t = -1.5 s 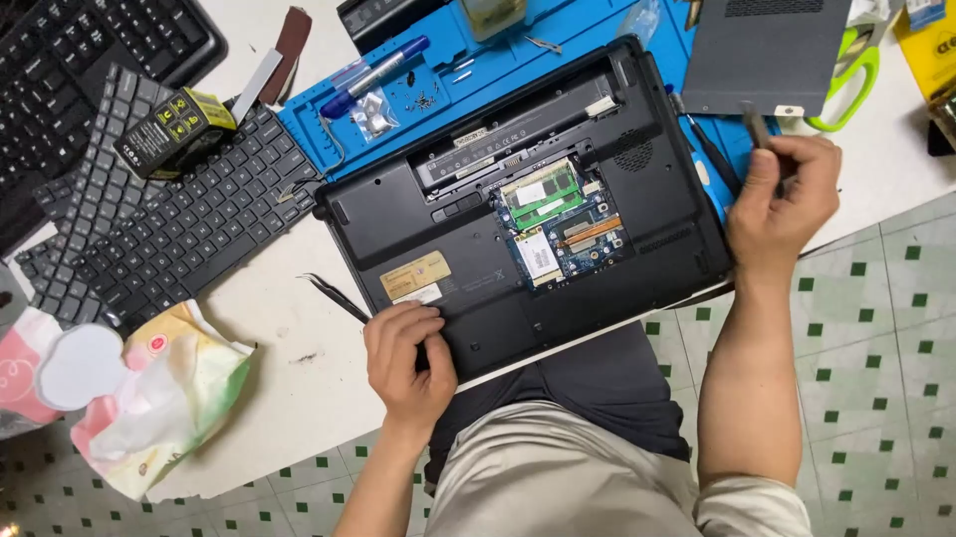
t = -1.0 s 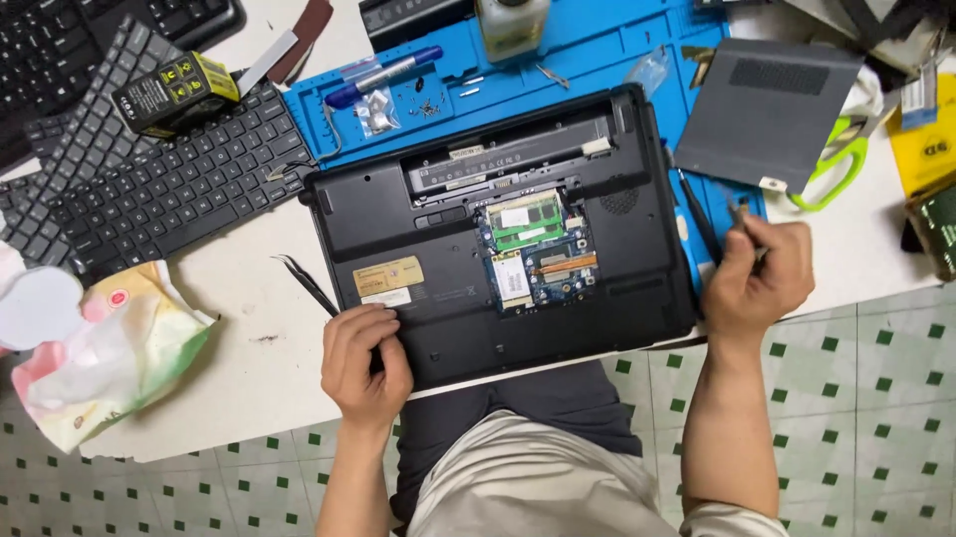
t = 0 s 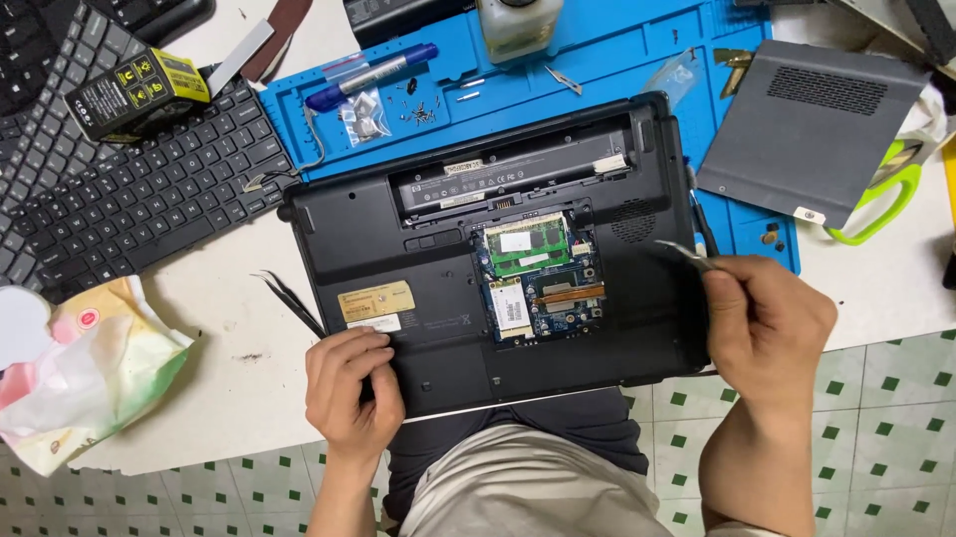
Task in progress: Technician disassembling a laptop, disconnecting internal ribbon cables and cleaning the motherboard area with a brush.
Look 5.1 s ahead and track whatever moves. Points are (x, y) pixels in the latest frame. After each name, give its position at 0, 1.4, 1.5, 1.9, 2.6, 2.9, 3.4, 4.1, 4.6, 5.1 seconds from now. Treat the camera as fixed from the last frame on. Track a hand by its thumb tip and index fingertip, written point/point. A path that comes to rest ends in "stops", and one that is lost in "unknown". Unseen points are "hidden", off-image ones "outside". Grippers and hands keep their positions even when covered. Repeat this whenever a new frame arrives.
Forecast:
silver curved tweezers: (696, 263) (620, 257) (620, 256) (621, 255) (632, 260) (692, 255) (675, 264) (620, 253) stops
left hand: (371, 353)/(390, 356) (368, 348)/(387, 356) (369, 348)/(388, 355) (370, 349)/(388, 355) (396, 351)/(410, 345) (491, 285)/(507, 273) (547, 213)/(570, 221) (500, 181)/(516, 177) (474, 180)/(496, 179) (478, 188)/(498, 190)
right hand: (725, 270)/(713, 271) (638, 267)/(648, 279) (643, 266)/(651, 277) (645, 261)/(655, 274) (654, 274)/(671, 283) (713, 273)/(710, 269) (693, 281)/(686, 266) (633, 263)/(653, 283) (619, 257)/(650, 300) (633, 248)/(655, 283)

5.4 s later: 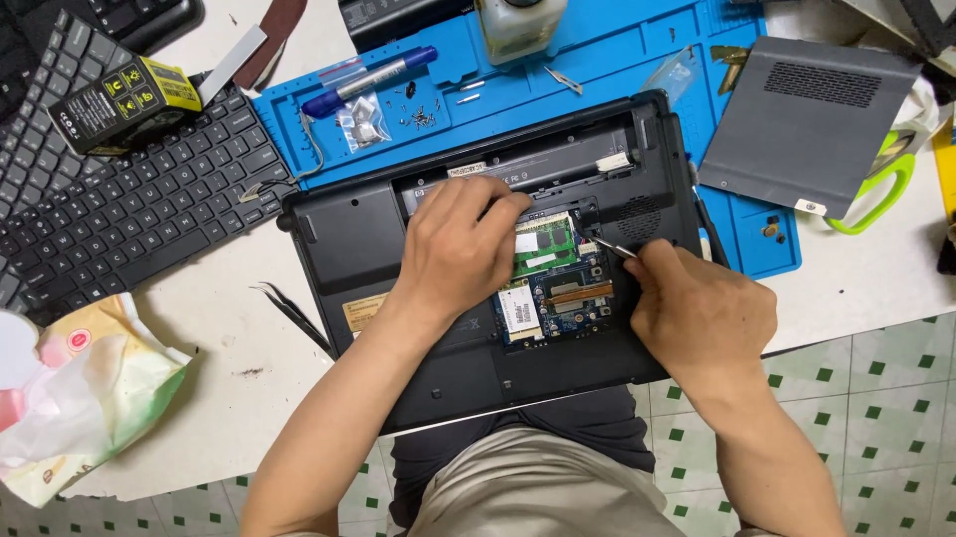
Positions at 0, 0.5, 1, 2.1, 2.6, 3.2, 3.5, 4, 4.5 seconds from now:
silver curved tweezers: (623, 254) (622, 254) (625, 260) (636, 264) (641, 277) (628, 286) (627, 287) (623, 291) (620, 297)
left hand: (504, 207)/(525, 205) (503, 211)/(523, 201) (500, 210)/(519, 209) (494, 206)/(517, 203) (445, 196)/(490, 194) (595, 282)/(598, 263) (576, 291)/(597, 278) (581, 305)/(582, 308) (560, 318)/(539, 319)
right hand: (643, 251)/(656, 286) (642, 250)/(653, 291) (639, 261)/(663, 299) (642, 275)/(648, 264) (629, 282)/(643, 270) (620, 297)/(630, 267) (621, 300)/(630, 268) (621, 307)/(625, 268) (620, 307)/(621, 274)

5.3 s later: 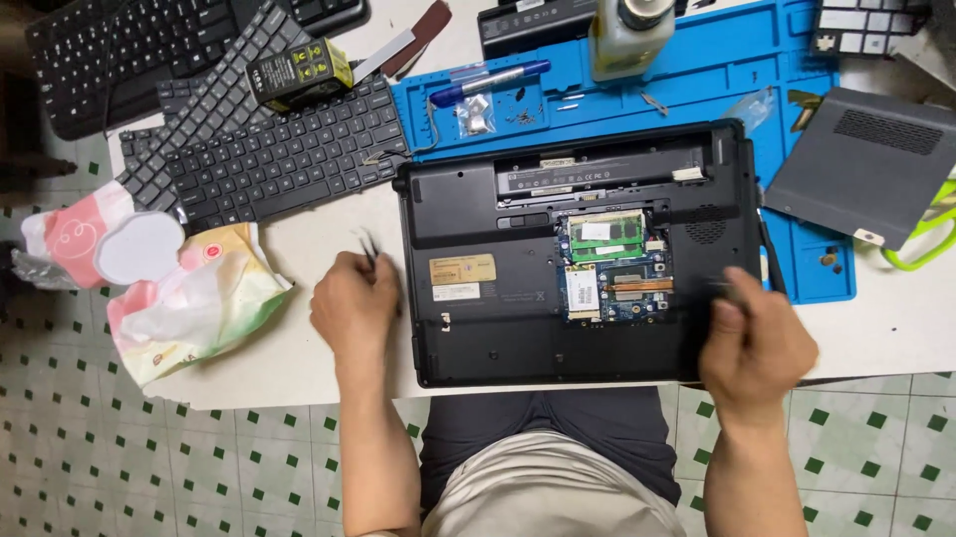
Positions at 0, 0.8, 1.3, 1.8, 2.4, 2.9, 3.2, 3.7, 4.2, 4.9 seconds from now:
silver curved tweezers: (732, 294) (813, 258) (814, 253) (810, 254) (812, 251) (809, 253) (811, 251) (815, 250) (817, 253) (816, 259)
black curved tweezers: (369, 260) (584, 250) (596, 230) (607, 235) (616, 237) (617, 240) (621, 238) (619, 240) (626, 239) (630, 241)
left hand: (382, 260)/(371, 277) (603, 256)/(586, 247) (600, 226)/(606, 220) (602, 234)/(608, 230) (602, 237)/(612, 238) (602, 245)/(607, 243) (607, 244)/(609, 246) (607, 247)/(610, 250) (613, 248)/(610, 251) (618, 250)/(619, 254)
right hand: (727, 305)/(729, 278) (829, 265)/(825, 250) (830, 262)/(832, 250) (822, 264)/(825, 249) (825, 258)/(828, 247) (824, 260)/(826, 248) (825, 260)/(828, 245) (827, 258)/(831, 245) (832, 264)/(832, 248) (836, 267)/(834, 251)

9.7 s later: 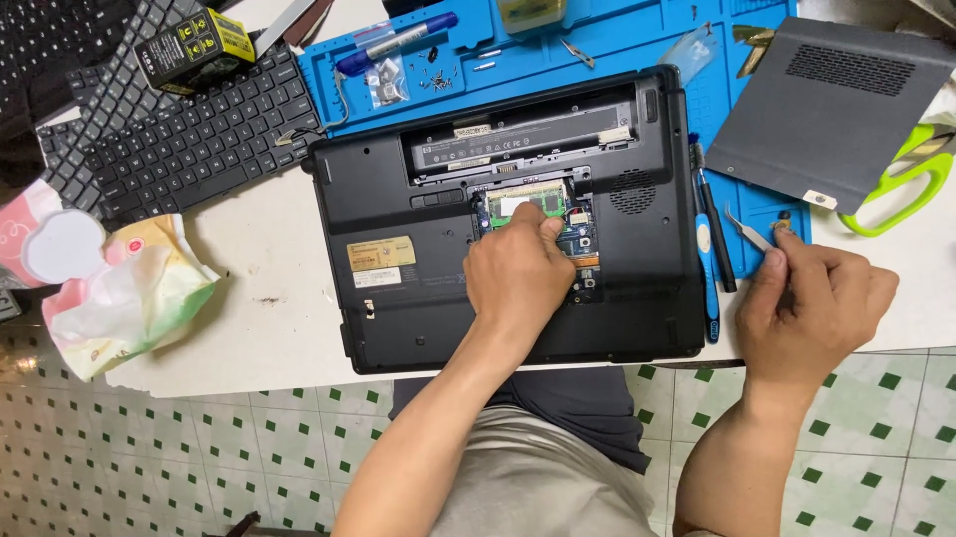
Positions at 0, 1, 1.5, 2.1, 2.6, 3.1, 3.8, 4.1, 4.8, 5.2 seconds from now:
silver curved tweezers: (754, 237) (755, 244) (766, 256) (799, 278) stops
black curved tweezers: hidden (513, 241) (425, 274) (484, 297) (523, 318) (579, 344) (591, 342) (598, 381) (622, 287) (634, 240)
left hand: (547, 229)/(544, 235) (518, 250)/(510, 249) (433, 283)/(421, 267) (497, 302)/(491, 293) (529, 332)/(529, 317) (561, 317)/(557, 308) (574, 328)/(574, 309) (593, 361)/(589, 367) (443, 247)/(454, 237) (400, 243)/(410, 237)
right hand: (784, 247)/(776, 230) (786, 251)/(781, 234) (802, 265)/(802, 249) (616, 315)/(599, 305) (570, 370)/(578, 321) (603, 375)/(597, 346) (613, 378)/(608, 349) (614, 381)/(581, 382) (694, 329)/(658, 292) (634, 250)/(637, 245)

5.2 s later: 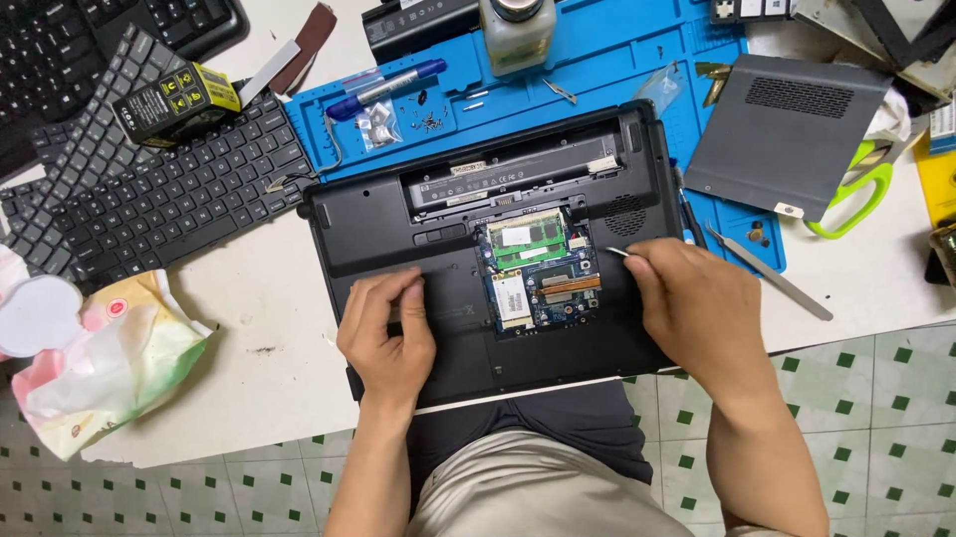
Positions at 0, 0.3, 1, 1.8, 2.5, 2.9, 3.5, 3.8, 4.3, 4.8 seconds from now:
black curved tweezers: (626, 254) (613, 246) (602, 242) (578, 298) (530, 268) (537, 253) (541, 253) stops
left hand: (409, 276)/(418, 270) (416, 282)/(424, 276) (418, 278)/(429, 273) (540, 341)/(540, 289) (524, 275)/(540, 251) (530, 277)/(533, 234) (543, 258)/(549, 257) (532, 261)/(535, 273) (537, 261)/(532, 266) (550, 257)/(536, 265)
right hand: (628, 263)/(628, 257) (619, 255)/(626, 251) (602, 250)/(619, 256) (594, 310)/(602, 277) (639, 330)/(628, 321) (643, 319)/(624, 313) (635, 341)/(631, 323) (639, 343)/(632, 328) (641, 345)/(632, 327) (646, 334)/(629, 327)

